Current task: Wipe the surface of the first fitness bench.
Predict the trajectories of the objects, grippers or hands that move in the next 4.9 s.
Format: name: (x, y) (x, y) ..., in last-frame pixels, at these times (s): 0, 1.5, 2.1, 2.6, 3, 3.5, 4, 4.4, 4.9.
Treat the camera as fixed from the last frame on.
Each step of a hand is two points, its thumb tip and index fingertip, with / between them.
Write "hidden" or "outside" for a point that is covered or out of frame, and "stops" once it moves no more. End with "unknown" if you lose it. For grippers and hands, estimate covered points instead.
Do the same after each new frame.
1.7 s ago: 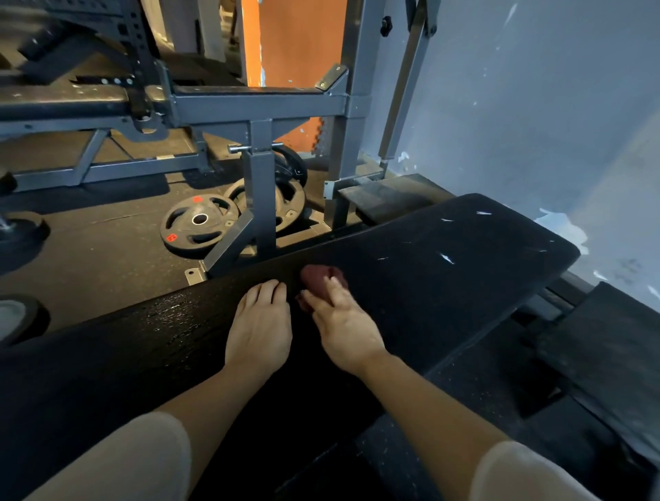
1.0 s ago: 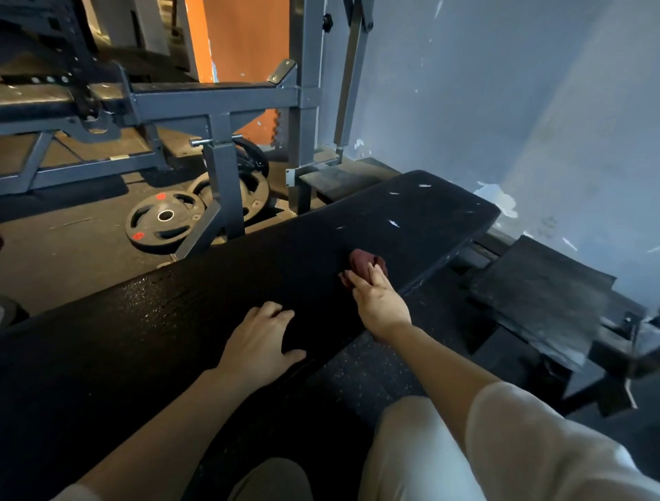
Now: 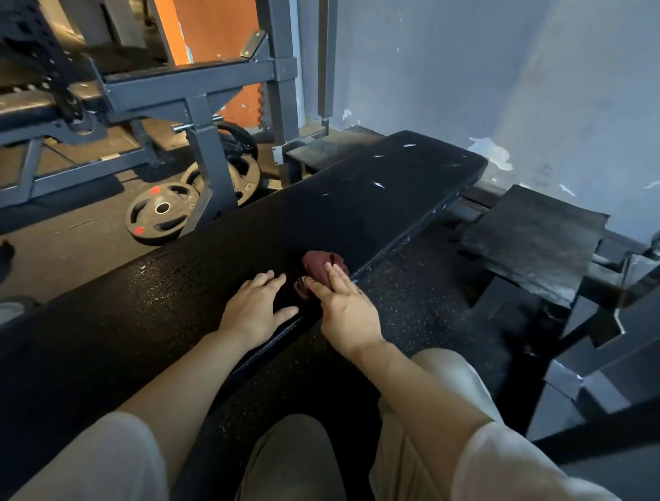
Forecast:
maroon cloth: (321, 269) (362, 272) (353, 280) (376, 258) (378, 266) (381, 279) (376, 272) (373, 265) (382, 248)
left hand: (296, 304)/(284, 268) (315, 307)/(328, 270) (314, 303)/(330, 268) (318, 303)/(331, 267) (319, 300)/(333, 265) (320, 299)/(332, 264) (321, 299)/(333, 264) (322, 299)/(334, 263) (325, 287)/(330, 258)
right hand: (327, 304)/(308, 267) (356, 292)/(368, 267) (358, 281)/(365, 266) (371, 270)/(378, 254) (368, 278)/(379, 262) (378, 283)/(389, 274) (365, 277)/(382, 257) (368, 276)/(374, 257) (371, 263)/(378, 227)

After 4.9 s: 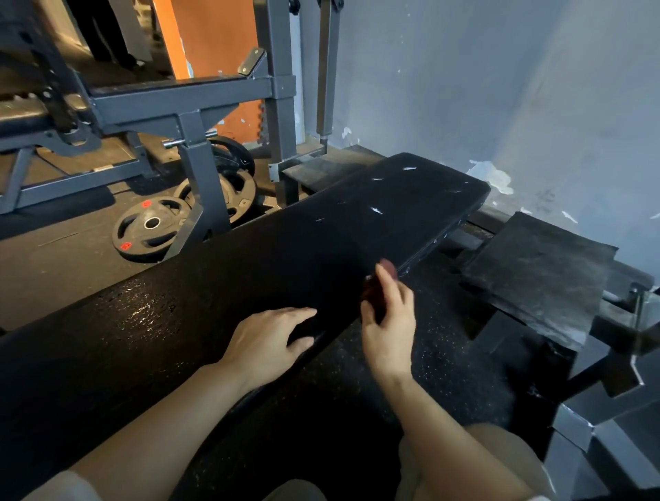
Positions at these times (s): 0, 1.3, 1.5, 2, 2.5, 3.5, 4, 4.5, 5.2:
maroon cloth: (377, 287) (304, 224) (319, 206) (294, 201) (273, 213) (275, 276) (295, 307) (319, 286) (338, 205)
left hand: (313, 331)/(320, 296) (303, 246)/(289, 223) (300, 244)/(280, 224) (303, 243)/(280, 223) (301, 243)/(278, 224) (274, 320)/(249, 285) (273, 361)/(252, 312) (283, 327)/(270, 304) (326, 222)/(326, 209)
right hand: (366, 304)/(373, 264) (305, 244)/(296, 226) (319, 214)/(316, 201) (285, 211)/(287, 198) (273, 224)/(267, 212) (276, 297)/(269, 273) (298, 328)/(289, 299) (319, 304)/(312, 279) (334, 216)/(328, 203)

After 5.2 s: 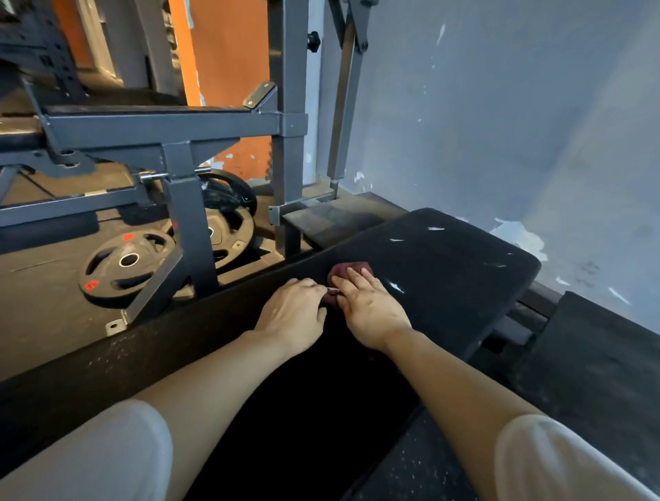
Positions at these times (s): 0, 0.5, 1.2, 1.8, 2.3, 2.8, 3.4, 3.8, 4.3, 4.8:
maroon cloth: (345, 276) (337, 246) (356, 239) (362, 254) (382, 259) (381, 281) (436, 284) (430, 291) (443, 313) (470, 378)
left hand: (328, 303)/(329, 281) (333, 278)/(323, 261) (333, 278)/(326, 265) (333, 278)/(324, 261) (332, 279)/(323, 261) (332, 280)/(323, 261) (382, 308)/(380, 284) (408, 332)/(397, 306) (408, 335)/(395, 309) (426, 349)/(429, 326)
right hand: (340, 291)/(333, 270) (331, 258)/(325, 244) (349, 252)/(345, 238) (363, 266)/(356, 250) (380, 275)/(373, 255) (383, 300)/(373, 278) (427, 299)/(423, 277) (421, 308)/(418, 286) (442, 335)/(436, 308) (446, 402)/(453, 354)

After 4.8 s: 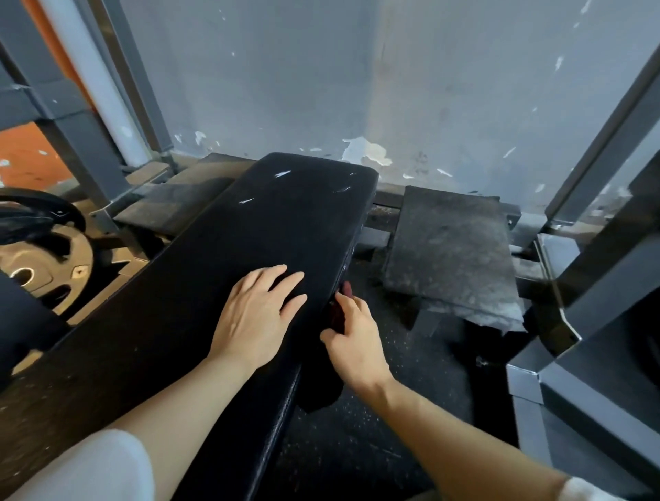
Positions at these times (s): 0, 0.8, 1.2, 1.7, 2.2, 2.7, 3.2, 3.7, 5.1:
maroon cloth: (341, 303) (349, 272) (351, 278) (359, 269) (345, 302) (343, 313) (323, 356) (332, 340) (134, 348)
left hand: (298, 297)/(296, 274) (297, 296)/(298, 273) (299, 295)/(300, 273) (299, 295)/(300, 272) (298, 295)/(301, 272) (292, 379)/(298, 340) (293, 391)/(302, 344) (294, 390)/(302, 347) (49, 460)/(43, 403)
right hand: (329, 332)/(323, 289) (341, 288)/(345, 264) (347, 286)/(344, 270) (350, 282)/(355, 259) (337, 322)/(336, 294) (333, 334)/(340, 309) (318, 377)/(321, 351) (329, 355)/(338, 319) (159, 373)/(126, 338)

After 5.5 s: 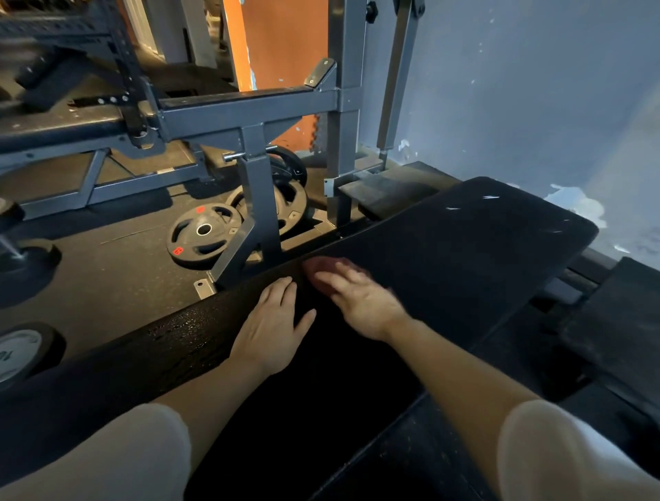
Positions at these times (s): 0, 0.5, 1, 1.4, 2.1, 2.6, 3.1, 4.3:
maroon cloth: (324, 271) (425, 312) (379, 337) (320, 397) (370, 325) (426, 294) (496, 295) (519, 329)
left hand: (314, 305)/(296, 273) (282, 340)/(290, 326) (259, 373)/(259, 339) (297, 385)/(295, 344) (370, 341)/(377, 310) (427, 303)/(435, 280) (462, 301)/(476, 276) (479, 320)/(500, 300)
right hand: (337, 293)/(320, 268) (426, 343)/(412, 305) (369, 372)/(360, 323) (378, 350)/(373, 322) (437, 338)/(433, 327) (486, 334)/(466, 321) (465, 320)/(470, 292) (498, 343)/(513, 321)

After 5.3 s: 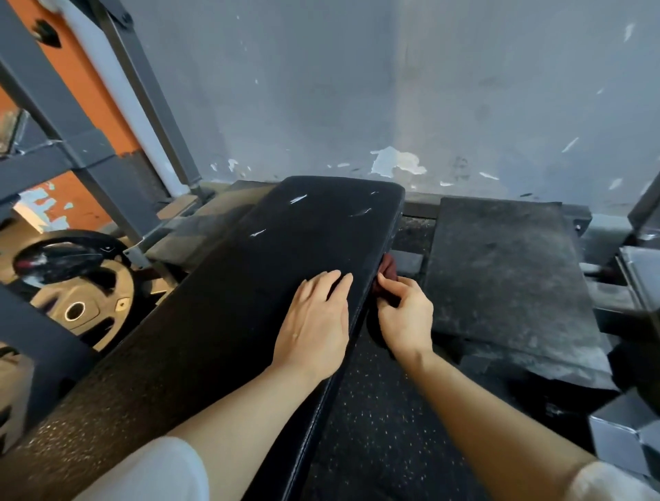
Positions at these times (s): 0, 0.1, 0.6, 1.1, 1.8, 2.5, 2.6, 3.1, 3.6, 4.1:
maroon cloth: (386, 274) (383, 284) (389, 270) (381, 291) (392, 248) (395, 237) (402, 231) (406, 238) (390, 264) (399, 240)
left hand: (342, 296)/(348, 265) (343, 296)/(349, 263) (344, 293)/(354, 256) (350, 293)/(359, 256) (361, 239)/(367, 221) (370, 241)/(371, 224) (369, 242)/(370, 225) (362, 240)/(369, 224) stops
right hand: (383, 297)/(378, 274) (379, 309)/(374, 283) (379, 293)/(378, 268) (367, 319)/(363, 291) (383, 267)/(381, 242) (387, 259)/(386, 236) (390, 253)/(388, 230) (396, 253)/(405, 223) (385, 255)/(394, 238) (397, 236)/(399, 223)

